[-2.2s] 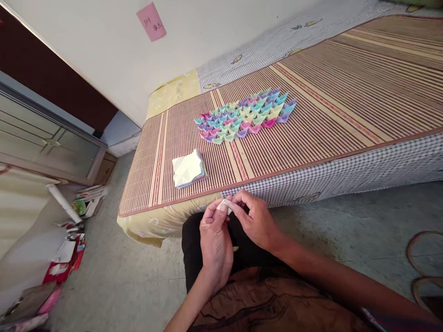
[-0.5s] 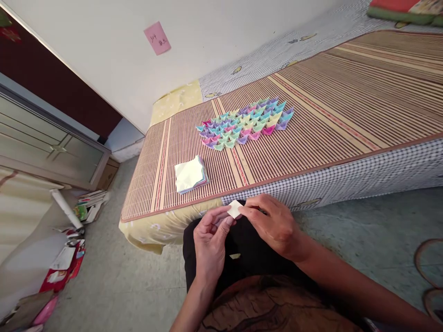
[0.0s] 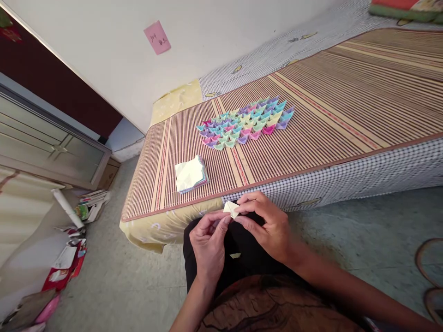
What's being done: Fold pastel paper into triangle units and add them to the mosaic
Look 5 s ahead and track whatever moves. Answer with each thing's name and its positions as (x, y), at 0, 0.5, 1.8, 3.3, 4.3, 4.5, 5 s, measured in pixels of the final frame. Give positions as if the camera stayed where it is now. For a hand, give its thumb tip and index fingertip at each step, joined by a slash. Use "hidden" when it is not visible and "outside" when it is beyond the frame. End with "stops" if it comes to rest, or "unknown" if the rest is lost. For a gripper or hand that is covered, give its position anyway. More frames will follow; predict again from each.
pale yellow folded paper: (232, 209) (232, 210) (229, 212) (237, 219) (238, 215) (240, 213) (243, 215)
left hand: (229, 216)/(228, 216) (230, 213)/(230, 215) (231, 210)/(232, 214) (240, 216)/(238, 221) (242, 213)/(239, 215) stops
right hand: (239, 213)/(235, 213) (237, 210)/(239, 218) (234, 210)/(237, 216) (241, 211)/(238, 215) (251, 208)/(252, 215) (248, 212)/(246, 213) (251, 208)/(243, 212)

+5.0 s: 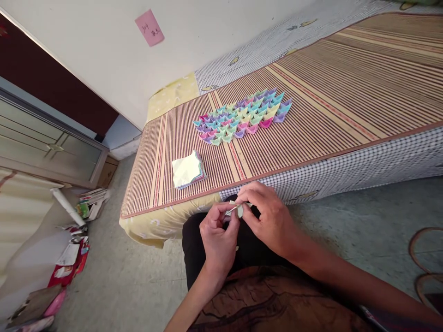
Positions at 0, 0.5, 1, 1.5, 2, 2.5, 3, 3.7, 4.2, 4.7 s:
right hand: (246, 202)/(238, 206) (241, 202)/(238, 211) (241, 206)/(238, 213) (244, 204)/(242, 212) (243, 208)/(241, 214) (243, 207)/(241, 214) (242, 208)/(240, 216) (245, 210)/(237, 212) (242, 211)/(240, 212) (247, 207)/(239, 213)

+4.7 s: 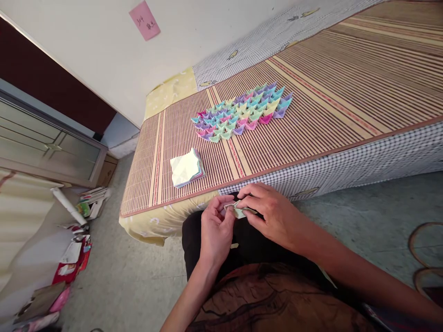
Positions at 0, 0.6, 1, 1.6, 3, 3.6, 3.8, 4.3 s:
pale yellow folded paper: (237, 209) (240, 211) (233, 209) (239, 210) (224, 202) (232, 214) (232, 211) (231, 210)
left hand: (235, 205)/(234, 200) (234, 198)/(240, 201) (220, 198)/(237, 194) (230, 201)/(236, 198) (213, 200)/(222, 188) (227, 197)/(237, 197) (223, 196)/(234, 188) (224, 198)/(234, 189)
right hand: (246, 205)/(238, 211) (240, 203)/(238, 210) (236, 203)/(235, 211) (236, 204)/(236, 212) (232, 202)/(227, 209) (239, 207)/(235, 217) (240, 208)/(232, 211) (236, 208)/(230, 211)

